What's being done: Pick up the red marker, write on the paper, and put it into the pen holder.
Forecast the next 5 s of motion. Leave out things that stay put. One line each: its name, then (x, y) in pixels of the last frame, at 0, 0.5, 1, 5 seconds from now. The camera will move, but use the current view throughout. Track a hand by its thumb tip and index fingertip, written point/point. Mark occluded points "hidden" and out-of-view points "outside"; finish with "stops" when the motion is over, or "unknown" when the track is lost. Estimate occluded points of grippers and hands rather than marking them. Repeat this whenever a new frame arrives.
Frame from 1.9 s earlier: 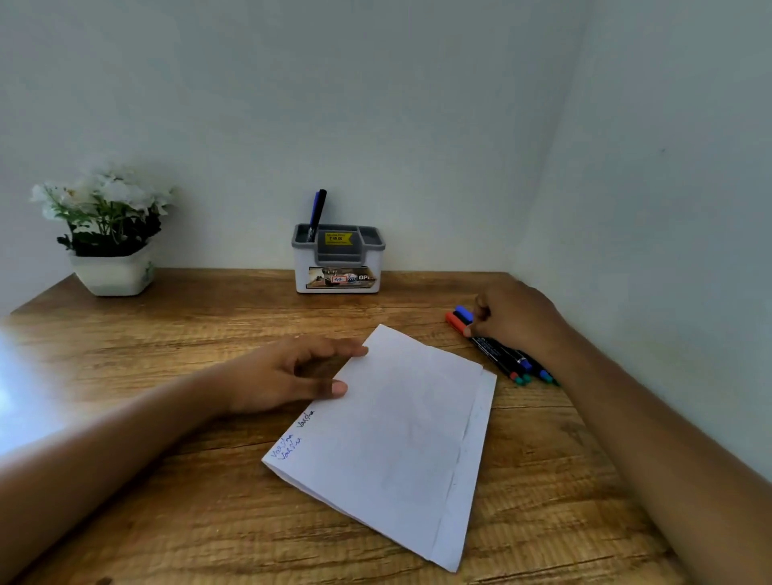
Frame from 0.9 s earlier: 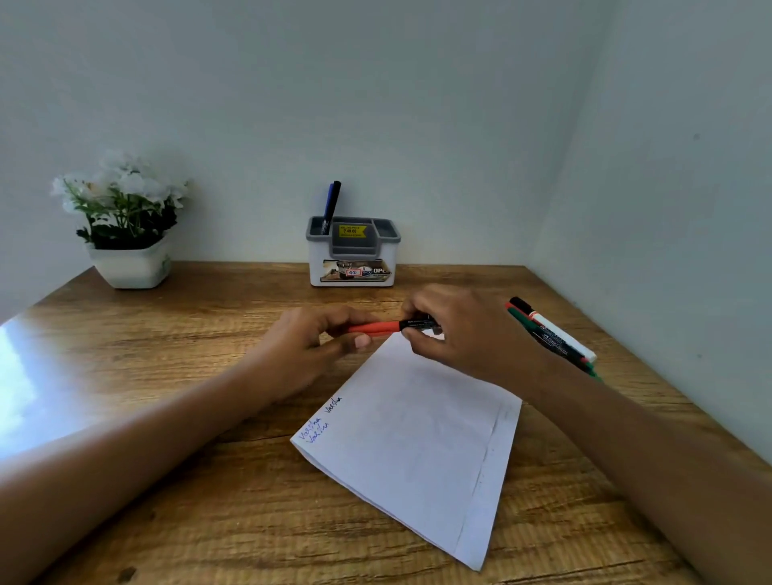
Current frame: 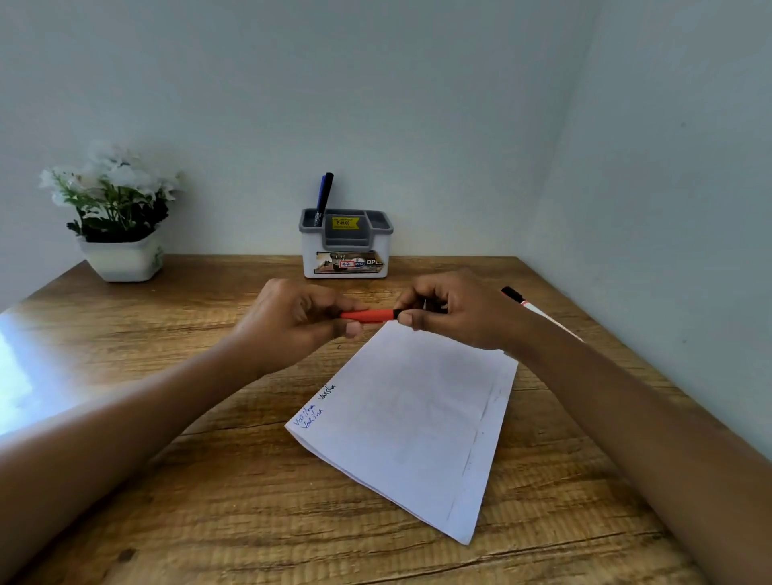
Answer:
red marker: (404, 312) (405, 294) (401, 284) (392, 339)
left hand: (362, 330)/(370, 299) (356, 313)/(364, 297) (348, 302)/(353, 290) (315, 450)/(307, 438)
right hand: (398, 316)/(398, 318) (395, 299)/(396, 297) (396, 291)/(404, 286) (348, 380)/(346, 382)

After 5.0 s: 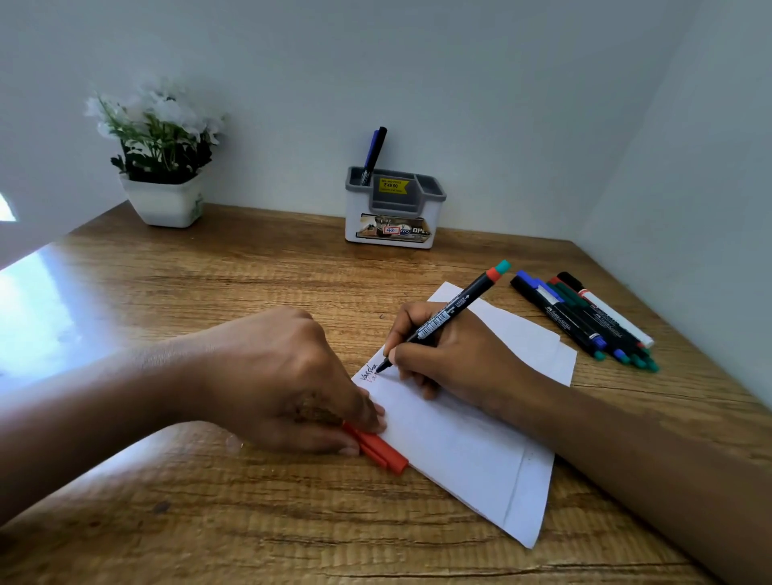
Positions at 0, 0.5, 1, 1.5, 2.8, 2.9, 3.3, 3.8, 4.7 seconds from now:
red marker: (446, 314) (450, 315) (452, 317) (453, 315) (496, 258) (495, 258) (461, 276) (445, 279) (554, 148)
left hand: (366, 426)/(345, 408) (367, 423)/(357, 414) (360, 430)/(356, 418) (364, 434)/(359, 420) (357, 325)/(363, 299) (357, 322)/(364, 296) (360, 325)/(368, 297) (356, 312)/(367, 290) (366, 247)/(359, 220)
right hand: (393, 353)/(391, 355) (385, 343)/(392, 346) (394, 355)/(390, 359) (393, 347)/(393, 352) (442, 267)/(427, 268) (439, 268)/(428, 267) (421, 285)/(424, 277) (421, 276)/(396, 273) (509, 164)/(485, 197)

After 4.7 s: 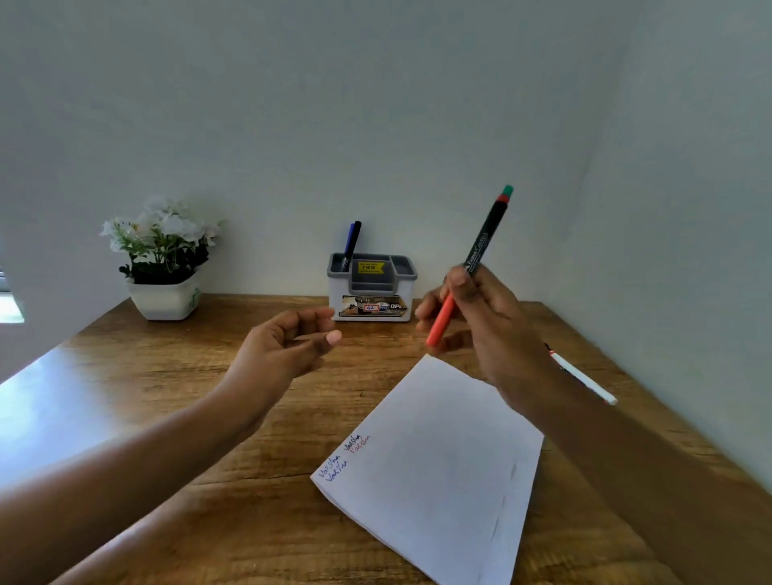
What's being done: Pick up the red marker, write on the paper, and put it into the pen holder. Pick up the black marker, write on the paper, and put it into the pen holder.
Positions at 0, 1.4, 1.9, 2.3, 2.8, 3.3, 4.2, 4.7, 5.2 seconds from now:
red marker: (472, 264) (352, 215) (343, 250) stops
black marker: (527, 383) (527, 383) (527, 383) (527, 383) (527, 380) (462, 351) (411, 377) (462, 348) (431, 379)
left hand: (342, 336)/(336, 310) (349, 292)/(332, 270) (352, 295)/(332, 271) (345, 299)/(316, 281) (386, 432)/(399, 381) (382, 411)/(389, 346) (380, 381)/(382, 371) (337, 372)/(344, 362) (336, 495)/(358, 470)
right hand: (446, 270)/(433, 294) (364, 180)/(367, 181) (341, 249)/(349, 225) (430, 239)/(443, 237) (516, 365)/(524, 358) (456, 354)/(464, 349) (393, 376)/(390, 366) (448, 329)/(430, 307) (381, 385)/(387, 387)

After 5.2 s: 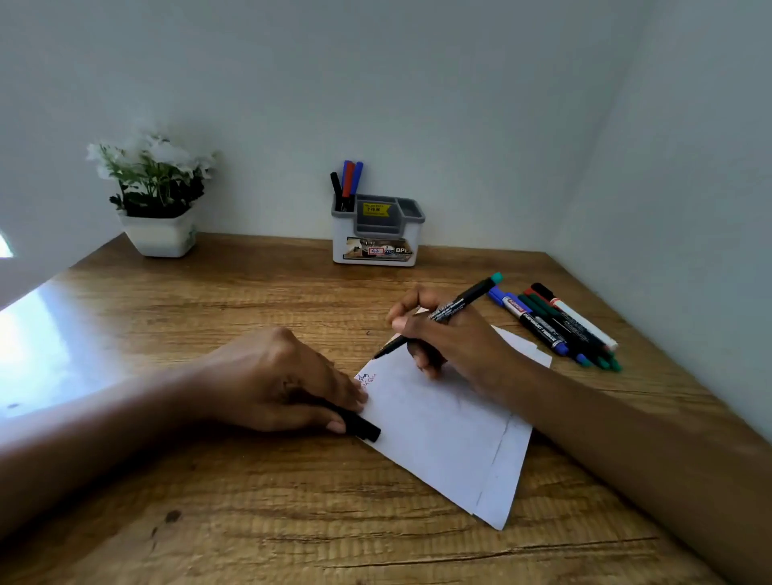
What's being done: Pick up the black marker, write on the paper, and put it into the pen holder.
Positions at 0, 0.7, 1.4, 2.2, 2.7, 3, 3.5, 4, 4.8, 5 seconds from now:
black marker: (442, 315) (427, 318) (425, 319) (428, 315) (431, 316) (431, 313) (434, 309) (432, 313) (453, 298) (427, 308)
left hand: (347, 421)/(367, 399) (352, 423)/(371, 399) (350, 423)/(370, 401) (349, 424)/(369, 399) (347, 426)/(370, 399) (349, 426)/(369, 399) (348, 425)/(367, 399) (351, 426)/(370, 398) (350, 333)/(351, 330) (355, 332)/(355, 328)
right hand: (390, 321)/(396, 323) (384, 351)/(386, 349) (382, 352)/(387, 351) (388, 345)/(392, 345) (388, 342)/(392, 345) (388, 339)/(393, 342) (388, 332)/(396, 338) (385, 339)/(397, 343) (415, 300)/(392, 304) (393, 313)/(395, 310)

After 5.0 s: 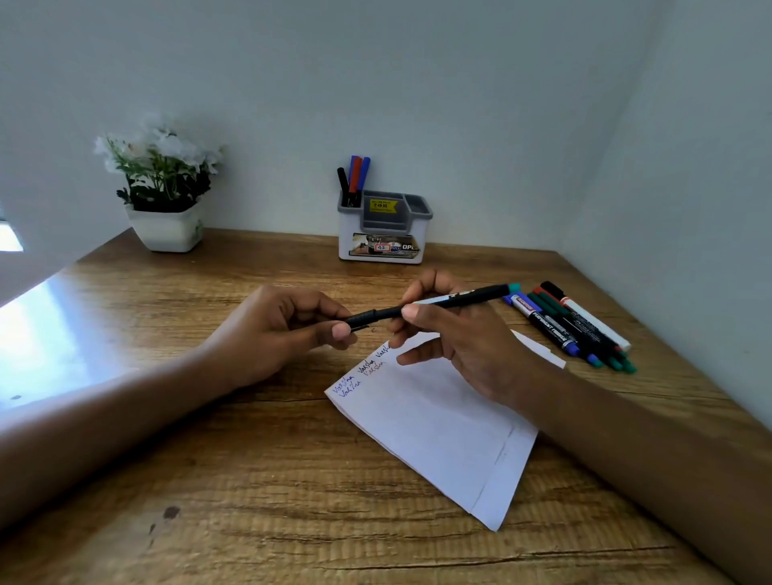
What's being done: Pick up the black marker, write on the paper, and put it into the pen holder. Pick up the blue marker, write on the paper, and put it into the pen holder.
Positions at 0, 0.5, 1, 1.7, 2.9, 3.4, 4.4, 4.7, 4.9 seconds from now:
black marker: (434, 304) (429, 300) (460, 244) (378, 145) (366, 181) stops
blue marker: (542, 323) (542, 323) (542, 323) (542, 323) (542, 323) (530, 308) (453, 286) (519, 281) (508, 266)
left hand: (361, 327)/(360, 323) (365, 333)/(367, 317) (351, 282)/(347, 262) (367, 225)/(339, 204) (366, 240)/(340, 220) (382, 303)/(380, 271) (406, 288)/(405, 274) (327, 265)/(330, 250) (366, 339)/(385, 310)
right hand: (399, 308)/(401, 305) (384, 308)/(395, 310) (425, 257)/(422, 253) (399, 126)/(383, 126) (469, 230)/(456, 223) (524, 302)/(540, 307) (444, 290)/(443, 283) (494, 248)/(483, 227) (488, 239)/(473, 215)

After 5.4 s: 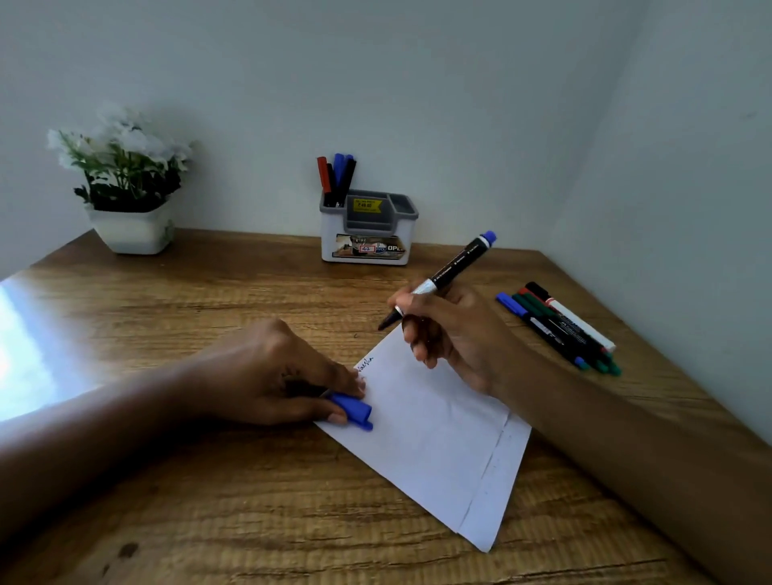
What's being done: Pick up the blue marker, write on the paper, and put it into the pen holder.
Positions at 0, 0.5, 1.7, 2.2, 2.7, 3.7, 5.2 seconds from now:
blue marker: (440, 279) (428, 322) (430, 320) (431, 317) (434, 315) (447, 284) (450, 176)
left hand: (347, 409)/(370, 384) (347, 412)/(369, 386) (349, 412)/(368, 385) (347, 411)/(368, 383) (347, 412)/(367, 386) (348, 345)/(353, 325) (353, 279)/(316, 231)
right hand: (394, 302)/(396, 307) (380, 347)/(392, 349) (385, 345)/(391, 349) (386, 342)/(390, 346) (389, 338)/(393, 342) (395, 308)/(404, 292) (435, 164)/(430, 192)

